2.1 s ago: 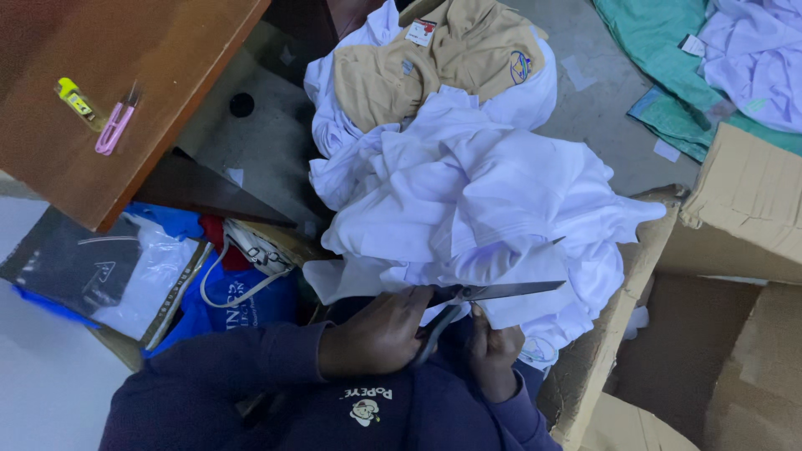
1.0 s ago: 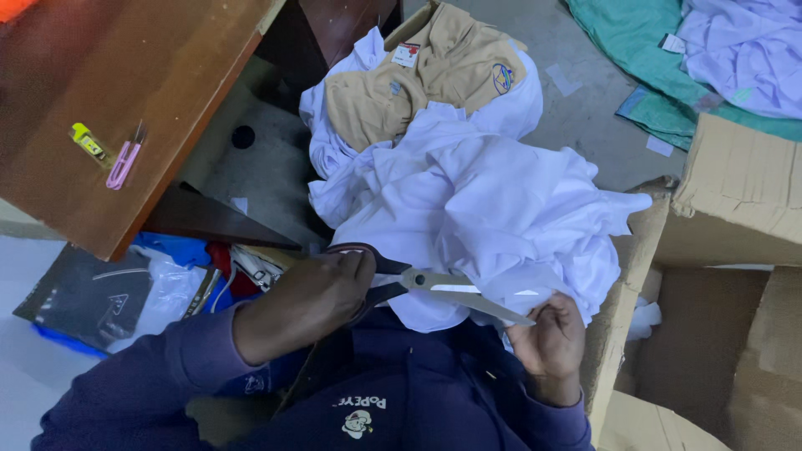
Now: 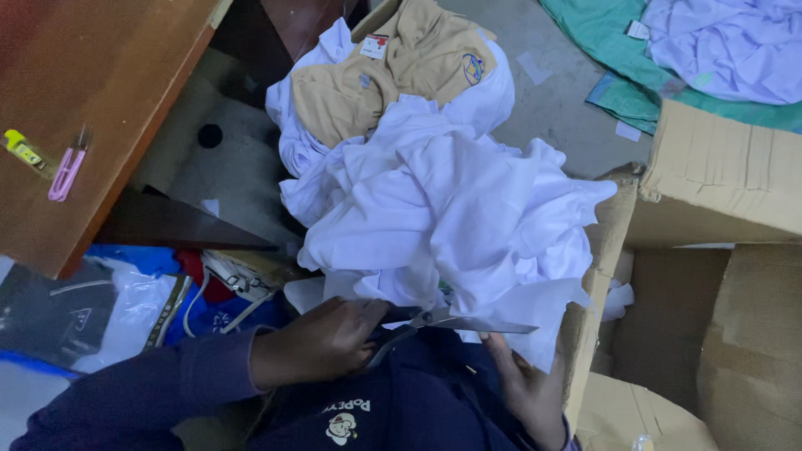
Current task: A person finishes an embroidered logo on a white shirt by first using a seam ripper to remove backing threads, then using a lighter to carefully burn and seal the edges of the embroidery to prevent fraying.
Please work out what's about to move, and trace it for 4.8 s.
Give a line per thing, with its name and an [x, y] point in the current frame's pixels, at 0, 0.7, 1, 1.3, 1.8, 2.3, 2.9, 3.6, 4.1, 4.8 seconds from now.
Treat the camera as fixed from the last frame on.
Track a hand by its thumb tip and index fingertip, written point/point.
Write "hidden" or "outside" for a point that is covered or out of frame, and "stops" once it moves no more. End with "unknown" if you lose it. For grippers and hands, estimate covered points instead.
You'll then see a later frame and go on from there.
large scissors with black and red handles: [424, 318] [429, 321] [421, 319] [422, 319] [407, 319] [396, 332] [407, 327] [412, 167] [440, 159] [106, 41]
white embroidery backing scrap: [533, 323] [506, 328] [493, 320] [526, 342] [551, 344] [469, 352] [455, 349] [688, 323] hidden hidden
white shirt with embroidered logo: [464, 219] [461, 225] [458, 223] [460, 224] [460, 225] [440, 234] [440, 231] [454, 251] [454, 251] [417, 248]
left hand: [389, 346]/[387, 325] [392, 355]/[393, 331] [390, 353]/[390, 334] [364, 328]/[370, 311] [354, 338]/[365, 318] [350, 360]/[359, 335] [352, 356]/[360, 332] [408, 230]/[411, 199] [426, 216]/[420, 199] [124, 71]/[101, 59]
right hand: [488, 332]/[499, 311] [452, 341]/[460, 321] [477, 428]/[485, 415] [514, 417]/[553, 414] [544, 335]/[538, 341] [459, 341]/[460, 333] [440, 346]/[438, 341] [682, 314]/[688, 307] [477, 198]/[499, 152] [450, 232]/[470, 238]

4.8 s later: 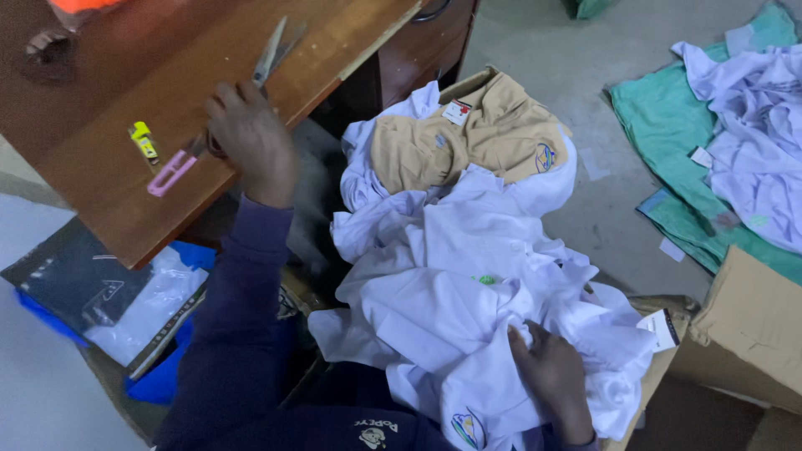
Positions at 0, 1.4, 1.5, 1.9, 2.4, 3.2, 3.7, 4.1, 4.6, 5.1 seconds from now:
pink thread snips: [174, 172] [174, 172] [174, 172] [174, 172] [174, 172] [174, 172] [174, 172] [174, 172] [174, 172] [242, 217]
white shirt with embroidered logo: [482, 345] [501, 347] [497, 358] [477, 442] stops
white shirt with green lettering and oval logo: hidden [454, 176] [512, 186] [549, 339] [601, 362] [551, 317] [510, 322] [502, 310] [527, 326] [509, 313]
left hand: [260, 105]/[247, 93] [462, 149]/[457, 142] [521, 165]/[521, 151] outside [459, 355]/[473, 303] [461, 261]/[464, 260] [501, 398]/[517, 387] [540, 376]/[546, 343] [542, 391]/[561, 367] [246, 184]/[221, 158]
right hand: [510, 329]/[524, 338] [516, 316]/[522, 287] [515, 319]/[531, 286] [561, 365]/[574, 348] [759, 387]/[751, 354] [633, 401]/[662, 375] [554, 398]/[575, 371] [621, 437]/[603, 440] [533, 395]/[550, 374] [555, 449]/[566, 414]

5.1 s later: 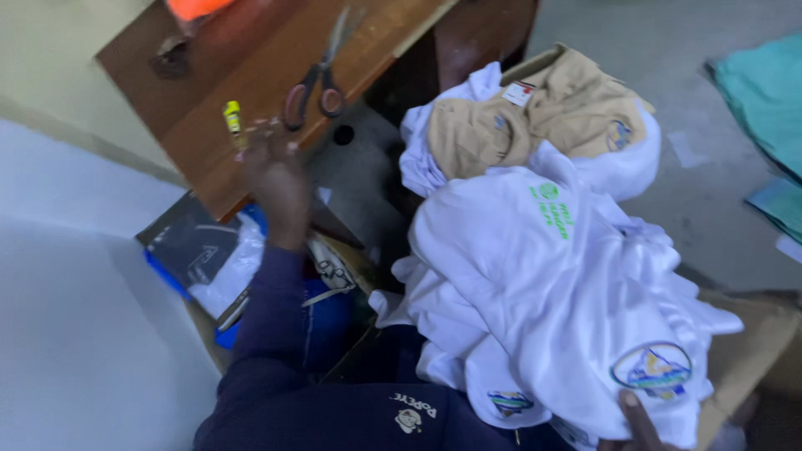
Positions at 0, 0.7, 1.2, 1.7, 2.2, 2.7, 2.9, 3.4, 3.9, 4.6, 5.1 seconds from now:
pink thread snips: [303, 182] [392, 237] [594, 347] [596, 364] [595, 354] [597, 349] [608, 352] [597, 390] [578, 401] [586, 393] [589, 398]
white shirt with green lettering and oval logo: [551, 276] [541, 276] [563, 269] [563, 267] [568, 268] [559, 270] [560, 269] [553, 270] [548, 273] stops
left hand: [299, 146]/[279, 122] [406, 239]/[417, 234] [586, 358]/[623, 358] [581, 356]/[616, 357] [584, 358]/[622, 358] [583, 353]/[621, 351] [593, 358]/[630, 350] [585, 393]/[609, 371] [573, 404]/[595, 386] [568, 395]/[596, 380] [572, 397]/[605, 385]
right hand: [596, 415]/[615, 384] [606, 401]/[640, 368] [619, 414]/[657, 370] [625, 408]/[661, 368] [626, 411]/[658, 370] [612, 407]/[647, 372] [609, 407]/[646, 376] [623, 407]/[629, 384] [606, 413]/[624, 387] [607, 415]/[618, 388] [602, 414]/[611, 392]

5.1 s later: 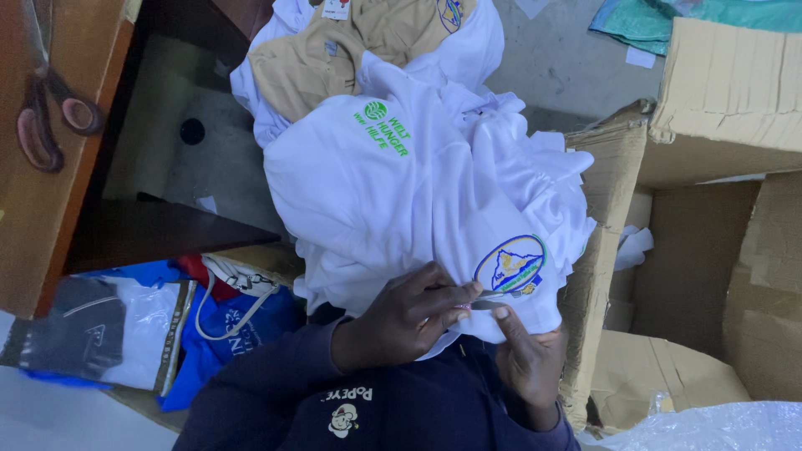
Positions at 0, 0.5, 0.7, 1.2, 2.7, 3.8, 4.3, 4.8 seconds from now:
right hand: [498, 307]/[503, 281] [491, 306]/[506, 265] [489, 305]/[512, 263] [486, 308]/[501, 272] [478, 309]/[490, 281] [494, 310]/[505, 276] [491, 310]/[499, 273] [489, 311]/[487, 279]

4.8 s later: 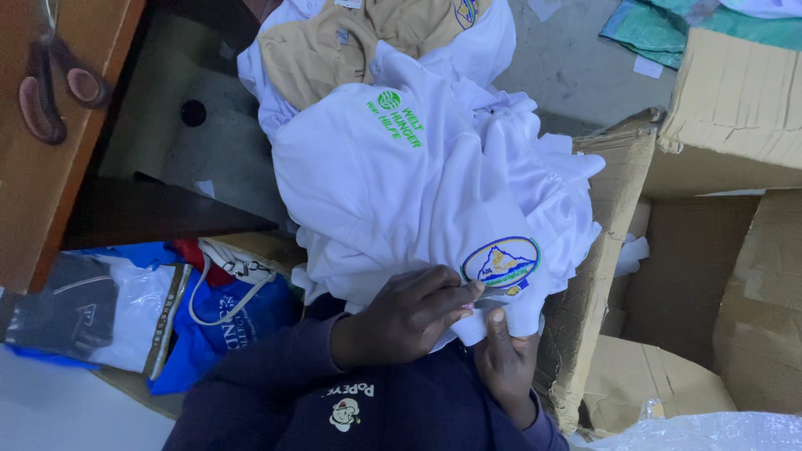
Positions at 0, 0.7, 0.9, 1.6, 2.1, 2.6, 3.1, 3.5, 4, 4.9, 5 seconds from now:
pink thread snips: [479, 303] [482, 290] [484, 293] [482, 292] [482, 289] [482, 290] [480, 294] [459, 286] [462, 299] stops
left hand: [468, 312]/[479, 288] [466, 290]/[485, 282] [471, 298]/[487, 278] [472, 298]/[486, 278] [468, 295]/[483, 279] [466, 297]/[480, 282] [462, 296]/[481, 285] [456, 295]/[462, 271] [454, 307]/[464, 284] stops
right hand: [495, 309]/[494, 278] [498, 310]/[506, 282] [492, 310]/[501, 281] [494, 308]/[504, 278] [492, 308]/[503, 278] [490, 309]/[501, 275] [491, 306]/[498, 284] [487, 307]/[501, 266] [512, 299]/[504, 265] stops

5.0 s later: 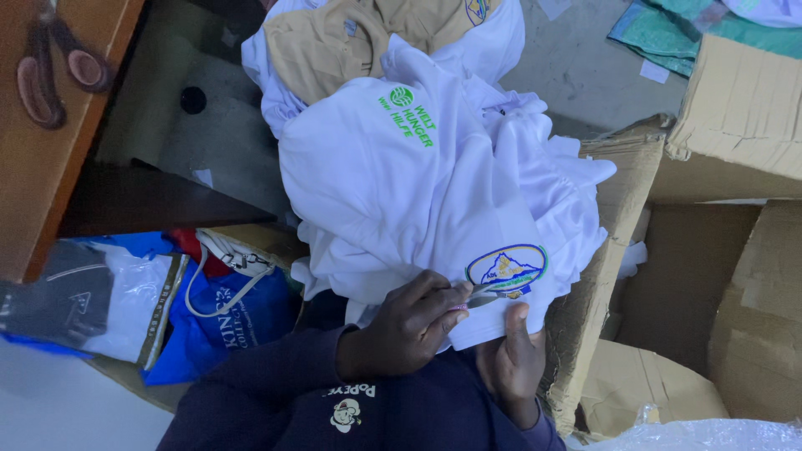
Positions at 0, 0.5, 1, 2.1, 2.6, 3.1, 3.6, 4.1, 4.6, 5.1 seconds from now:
pink thread snips: [471, 302] [472, 296] [468, 300] [470, 300] [464, 297] [467, 298] [464, 300] [465, 300] [470, 296] [465, 286]
left hand: [463, 311]/[471, 291] [465, 308]/[471, 292] [460, 311]/[466, 287] [462, 310]/[467, 289] [455, 308]/[462, 286] [458, 311]/[466, 286] [457, 312]/[464, 289] [457, 311]/[465, 289] [461, 307]/[467, 287] [452, 299]/[462, 283]
right hand: [524, 306]/[516, 269] [517, 307]/[510, 272] [525, 306]/[515, 273] [509, 301]/[512, 273] stops

